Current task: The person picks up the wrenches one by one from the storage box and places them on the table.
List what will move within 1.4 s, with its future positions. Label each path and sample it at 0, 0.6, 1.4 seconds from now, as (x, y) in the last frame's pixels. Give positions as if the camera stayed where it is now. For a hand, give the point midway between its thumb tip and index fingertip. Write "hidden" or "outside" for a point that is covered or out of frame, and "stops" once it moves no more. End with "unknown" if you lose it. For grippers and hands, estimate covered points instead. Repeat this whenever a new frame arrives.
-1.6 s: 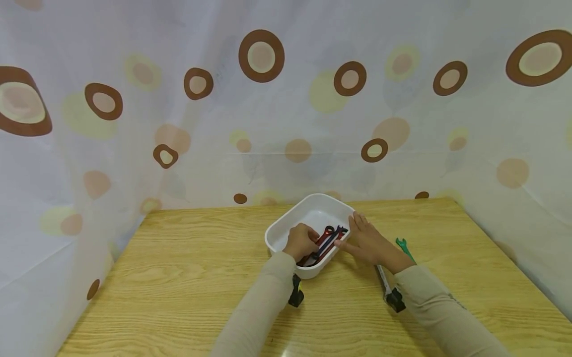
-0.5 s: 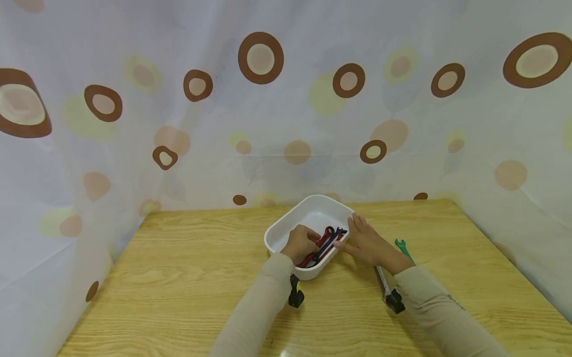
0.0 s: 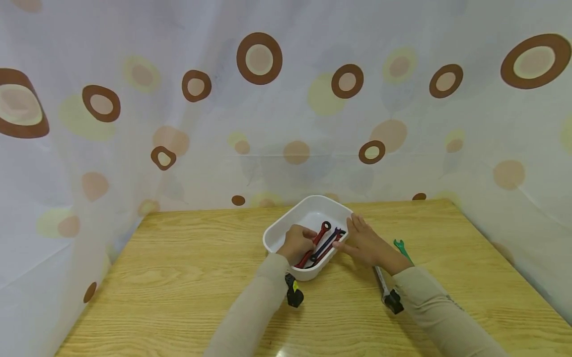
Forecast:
red combination wrench: (313, 245) (309, 238) (288, 220)
left hand: (321, 240) (318, 230) (296, 208)

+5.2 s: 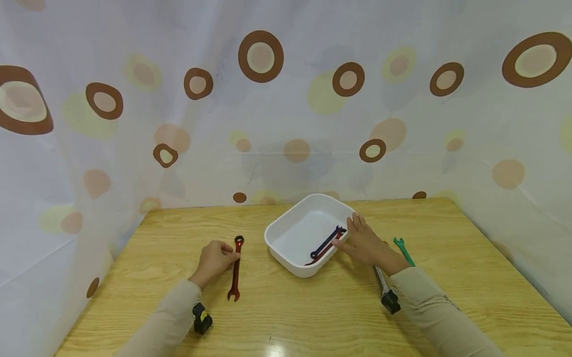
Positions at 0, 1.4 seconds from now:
left hand: (246, 251) (320, 229)

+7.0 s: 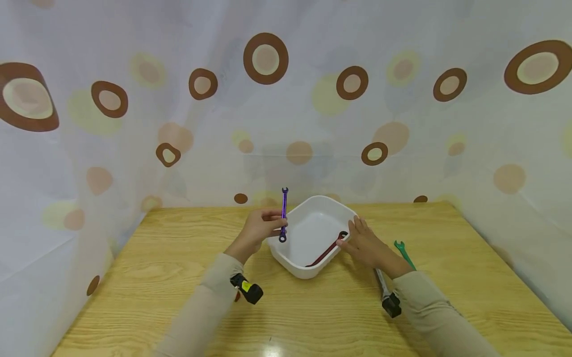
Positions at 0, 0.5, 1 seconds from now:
small purple wrench: (284, 214) (238, 239) (222, 260)
left hand: (293, 216) (247, 237) (232, 259)

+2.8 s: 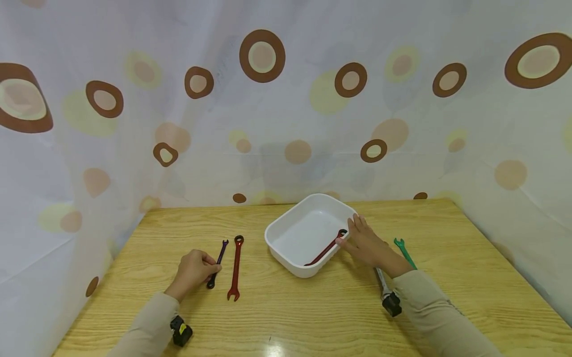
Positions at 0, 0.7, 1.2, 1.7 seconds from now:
left hand: (227, 265) (227, 263) (262, 226) (312, 226)

